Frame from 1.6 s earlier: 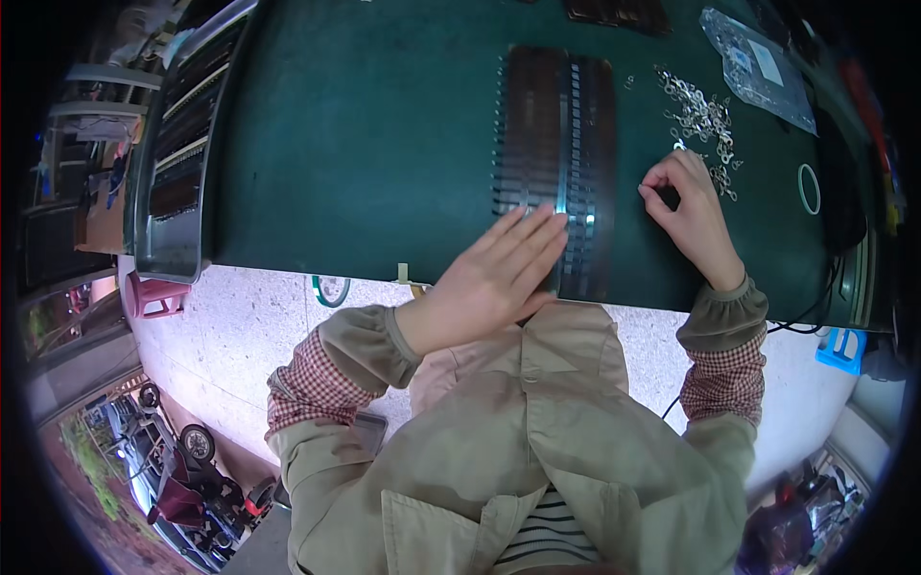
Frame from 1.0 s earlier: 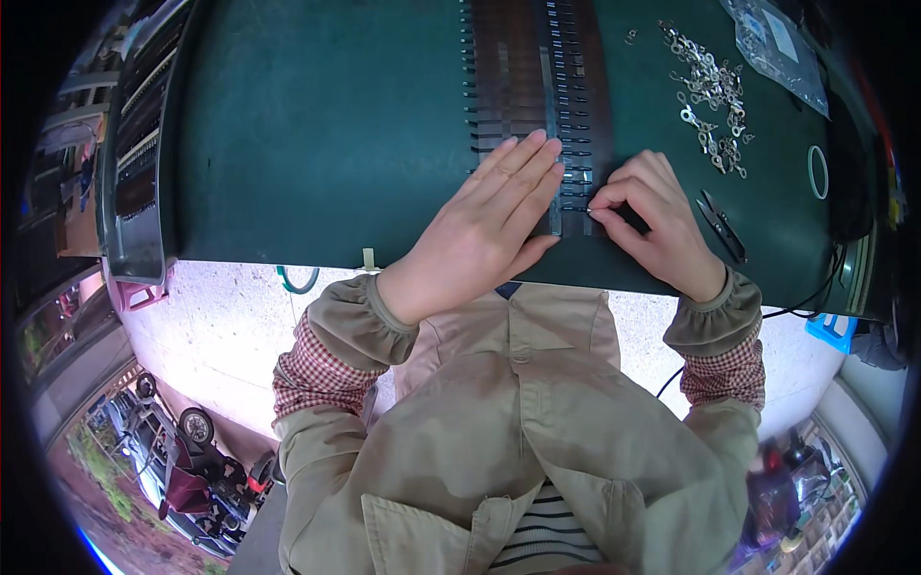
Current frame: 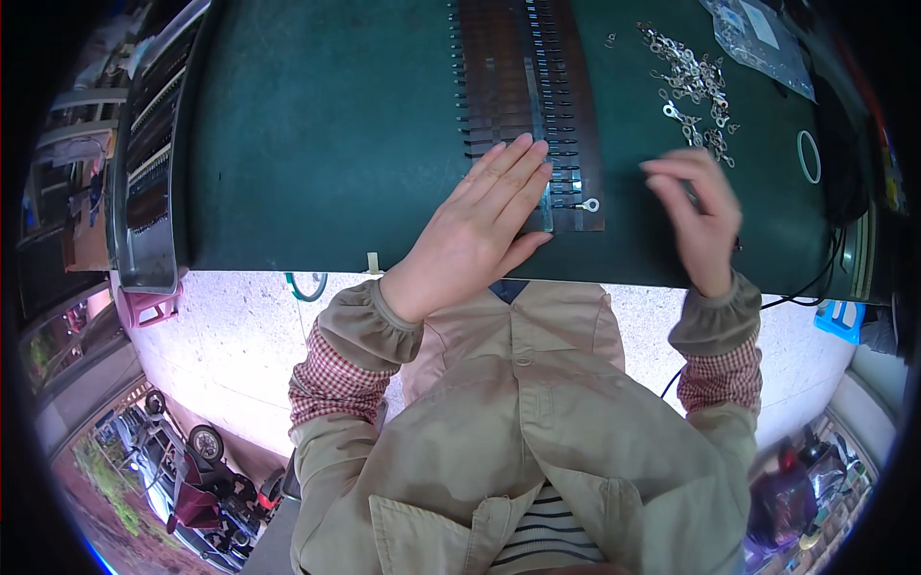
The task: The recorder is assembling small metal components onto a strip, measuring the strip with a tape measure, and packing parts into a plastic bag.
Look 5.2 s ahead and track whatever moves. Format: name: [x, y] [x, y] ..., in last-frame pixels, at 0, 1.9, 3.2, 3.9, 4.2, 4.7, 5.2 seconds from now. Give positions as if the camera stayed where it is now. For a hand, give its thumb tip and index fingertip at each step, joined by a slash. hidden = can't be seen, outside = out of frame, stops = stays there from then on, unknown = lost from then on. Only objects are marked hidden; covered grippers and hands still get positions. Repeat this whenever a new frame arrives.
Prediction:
silver ring terminal: hidden hidden hidden [627, 158] [638, 165] [584, 179] [577, 178]
right hand: [649, 187]/[650, 167] [641, 165]/[649, 158] [592, 196]/[594, 186] [637, 160]/[634, 143] [649, 176]/[650, 160] [596, 182]/[602, 172] [592, 184]/[595, 174]

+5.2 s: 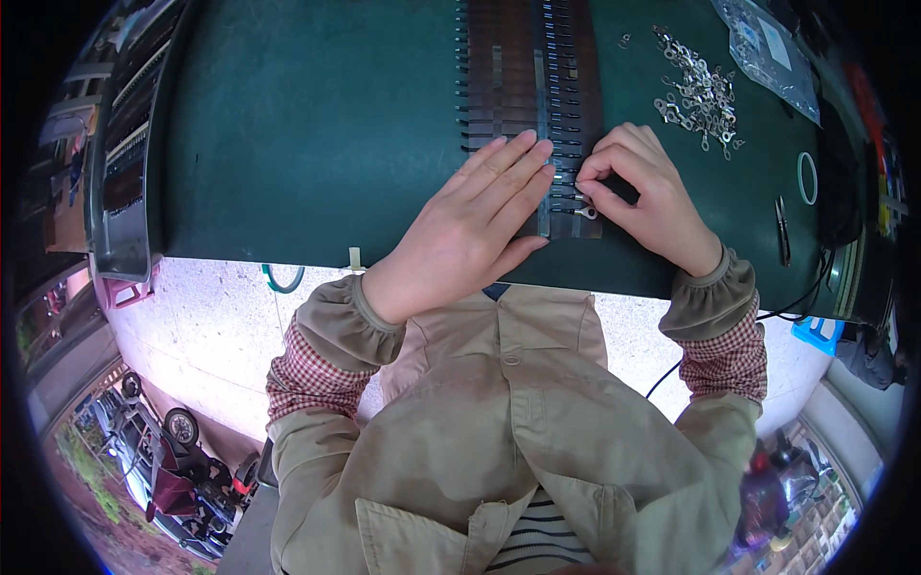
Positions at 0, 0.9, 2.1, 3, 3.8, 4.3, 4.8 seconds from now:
silver ring terminal: [578, 184] [590, 208] stops
silver ring terminal: hidden hidden [582, 176] [583, 201] stops
silver ring terminal: hidden hidden hidden hidden [627, 148] [604, 163] [578, 173]
right hand: [587, 187]/[592, 177] [626, 148]/[633, 143] [588, 177]/[595, 170] [659, 114]/[671, 108] [628, 153]/[643, 144] [611, 169]/[619, 157] [582, 174]/[594, 164]

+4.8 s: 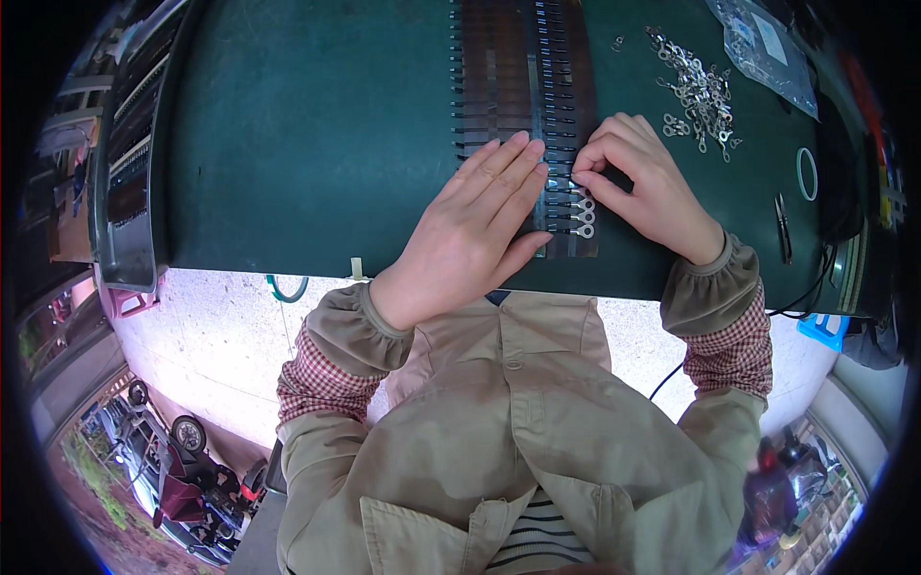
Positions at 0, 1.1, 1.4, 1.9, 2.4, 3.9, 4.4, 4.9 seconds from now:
silver ring terminal: hidden [626, 163] [622, 159] [576, 177] stops
right hand: [580, 178]/[591, 169] [636, 169]/[636, 158] [630, 160]/[635, 149] [582, 178]/[592, 171] [579, 177]/[587, 169] [590, 165]/[594, 155] [590, 167]/[595, 157] [584, 162]/[588, 154]

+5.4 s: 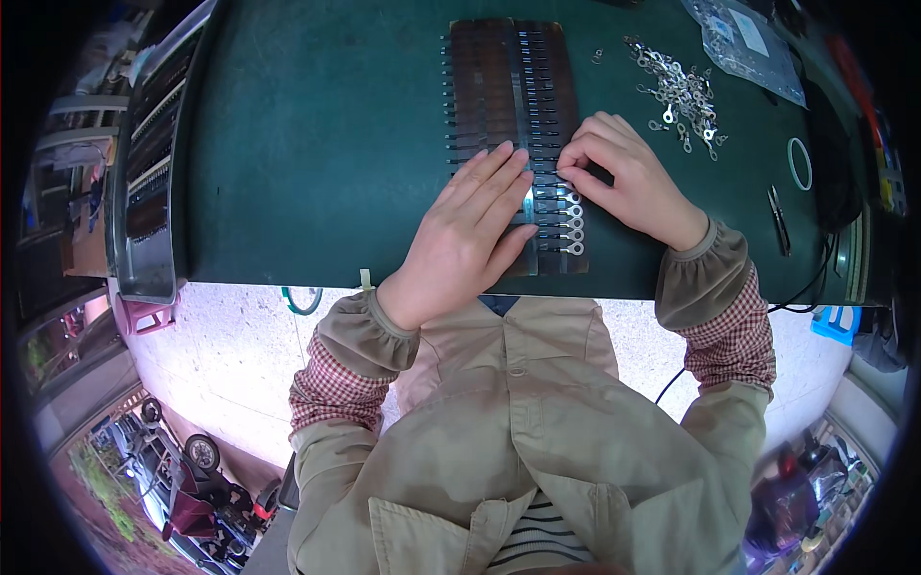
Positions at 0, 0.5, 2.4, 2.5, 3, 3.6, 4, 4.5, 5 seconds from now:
brown strip board with black components: [515, 141] [513, 144] hidden hidden [518, 172] [518, 180] [519, 180] hidden hidden
silver ring terminal: [561, 172] [570, 218] stops
silver ring terminal: hidden hidden hidden hidden hidden [631, 131] [606, 148] [564, 193] [559, 192]
right hand: [569, 172]/[573, 163] [643, 112]/[645, 101] [576, 197]/[581, 191] [576, 197]/[581, 191] [652, 131]/[659, 124] [634, 140]/[634, 131] [618, 144]/[624, 135] [577, 194]/[584, 187] [573, 192]/[582, 184]

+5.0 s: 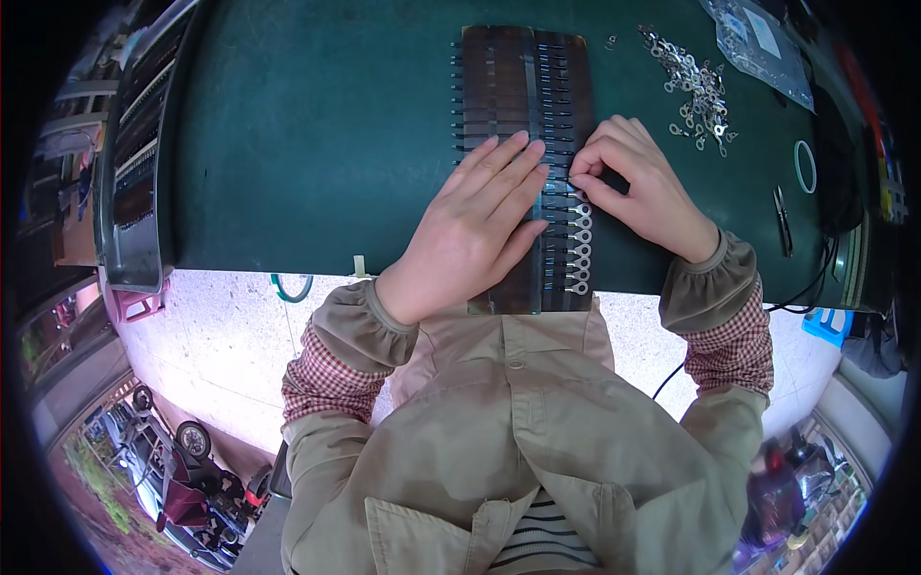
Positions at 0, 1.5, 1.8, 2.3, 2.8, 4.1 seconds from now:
silver ring terminal: [573, 181] [585, 213] stops
silver ring terminal: hidden hidden hidden [652, 144] [629, 162] [581, 185]
right hand: [579, 180]/[590, 173] [665, 137]/[664, 118] [650, 128]/[660, 123] [657, 148]/[667, 138] [629, 151]/[625, 143] [615, 207]/[599, 185]

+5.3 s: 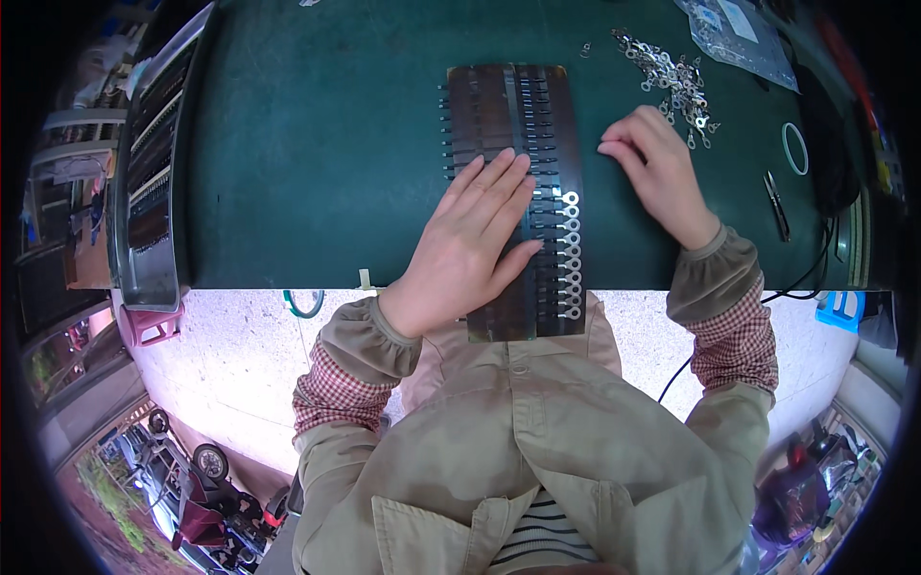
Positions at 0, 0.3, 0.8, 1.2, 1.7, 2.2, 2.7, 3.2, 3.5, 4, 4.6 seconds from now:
silver ring terminal: hidden [602, 152] [564, 187] [559, 188] [567, 187] [566, 200] stops
silver ring terminal: hidden hidden hidden hidden hidden hidden hidden [603, 147] [597, 156] [562, 192] [567, 187]
right hand: [614, 143]/[619, 134] [607, 163]/[616, 153] [576, 190]/[583, 180] [570, 192]/[578, 184] [610, 209]/[587, 185] [611, 193]/[589, 169] [655, 110]/[653, 97] [608, 152]/[610, 139] [603, 159]/[612, 151] [570, 193]/[575, 184] [589, 193]/[580, 180]

